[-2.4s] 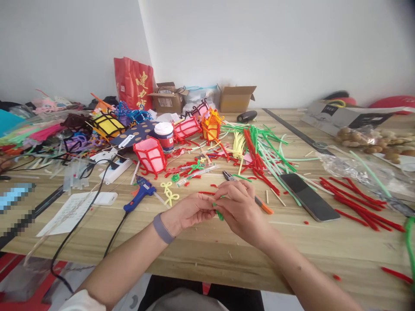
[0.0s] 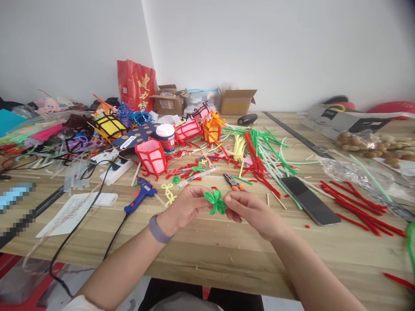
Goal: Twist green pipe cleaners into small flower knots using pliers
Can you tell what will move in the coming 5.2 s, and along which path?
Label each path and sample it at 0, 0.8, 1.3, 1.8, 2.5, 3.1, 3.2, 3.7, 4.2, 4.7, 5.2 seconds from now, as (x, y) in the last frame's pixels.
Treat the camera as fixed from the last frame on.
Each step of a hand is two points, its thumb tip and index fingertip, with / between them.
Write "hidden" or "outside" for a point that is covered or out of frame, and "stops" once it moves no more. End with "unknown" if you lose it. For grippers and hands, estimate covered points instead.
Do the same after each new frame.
green pipe cleaner flower knot: (215, 202) (216, 215) (213, 212) (213, 203) (215, 206) (216, 208) (219, 214) (223, 225) (220, 212) (216, 197) (220, 195)
left hand: (218, 203)/(214, 199) (218, 216)/(212, 211) (216, 216)/(208, 210) (215, 204)/(212, 198) (216, 204)/(217, 201) (219, 207)/(220, 204) (221, 212)/(221, 209) (224, 222)/(223, 215) (221, 210)/(222, 206) (219, 200)/(218, 193) (222, 202)/(219, 187)
right hand: (223, 198)/(228, 216) (222, 213)/(223, 232) (222, 216)/(227, 229) (221, 208)/(223, 215) (222, 201)/(219, 203) (222, 200)/(217, 193) (221, 202)/(214, 197) (216, 206)/(217, 210) (219, 203)/(218, 201) (219, 196)/(216, 189) (220, 191)/(220, 190)

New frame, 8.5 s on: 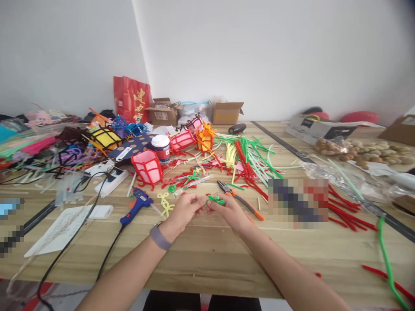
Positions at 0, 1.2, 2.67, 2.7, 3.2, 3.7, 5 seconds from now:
green pipe cleaner flower knot: (216, 200) (217, 201) (209, 196) (209, 196) (200, 190) hidden (181, 168)
small green looped pipe cleaner piece: (192, 176) (192, 176) (192, 176) (192, 176) (192, 176) (192, 176) (205, 195)
left hand: (210, 199)/(207, 206) (207, 201)/(209, 204) (203, 191)/(206, 194) (204, 191)/(206, 194) (199, 188)/(197, 189) unknown
right hand: (205, 201)/(207, 207) (208, 202)/(209, 205) (209, 197)/(210, 199) (209, 197)/(210, 199) (208, 196)/(208, 194) (202, 208)/(202, 211) (203, 205)/(207, 211)

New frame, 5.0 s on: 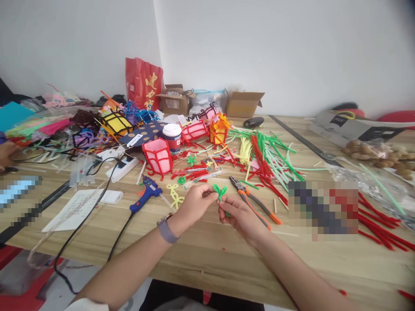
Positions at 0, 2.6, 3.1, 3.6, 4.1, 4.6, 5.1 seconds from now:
long pale green pipe cleaner: hidden hidden hidden hidden (218, 178) (243, 227) (243, 226)
left hand: (219, 195)/(219, 198) (251, 177)/(250, 177) (255, 190)/(255, 191) (241, 206)/(240, 214) (206, 181)/(211, 177) (210, 193)/(210, 204) (211, 203)/(214, 215)

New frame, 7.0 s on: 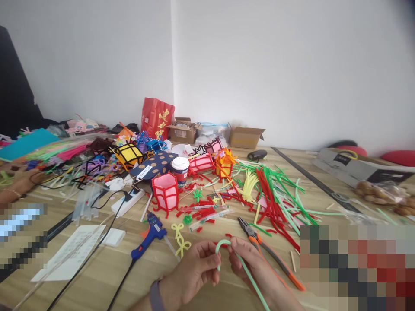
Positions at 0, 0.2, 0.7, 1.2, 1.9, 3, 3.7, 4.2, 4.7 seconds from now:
long pale green pipe cleaner: (249, 275) (243, 280) (243, 291) outside (241, 307) outside outside outside outside
left hand: (222, 255)/(218, 256) (219, 248)/(214, 249) (227, 236)/(221, 237) (226, 246)/(220, 245) (229, 253)/(225, 260) (231, 270)/(225, 271) (236, 275)/(225, 279) (228, 264)/(230, 273) (229, 262)/(226, 271)
right hand: (230, 239)/(231, 254) (227, 243)/(228, 255) (226, 242)/(226, 255) (223, 247)/(223, 260) (220, 255)/(222, 268) (233, 266)/(220, 263) (230, 270)/(225, 269) (229, 258)/(232, 270) (235, 265)/(227, 262)

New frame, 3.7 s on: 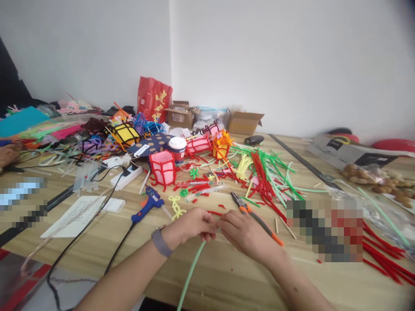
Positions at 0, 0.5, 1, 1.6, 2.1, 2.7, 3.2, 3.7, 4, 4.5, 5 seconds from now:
long pale green pipe cleaner: (192, 269) (163, 296) (187, 279) (184, 253) (250, 276) (192, 262) (183, 232) (188, 204) (192, 201) stops
left hand: (225, 231)/(216, 235) (219, 224)/(221, 231) (220, 221)/(218, 229) (225, 222)/(222, 227) (220, 213)/(217, 220) (222, 213)/(217, 223) (226, 216)/(221, 224) (226, 221)/(223, 223) (226, 219)/(222, 223) (222, 217)/(220, 225) (224, 222)/(222, 226)
right hand: (221, 228)/(217, 229) (221, 220)/(223, 229) (225, 224)/(219, 222) (222, 217)/(230, 226) (218, 221)/(222, 230) (226, 217)/(224, 220) (221, 221)/(225, 228) (221, 216)/(228, 223) (223, 216)/(227, 223) (219, 218)/(221, 226) (221, 219)/(226, 232)

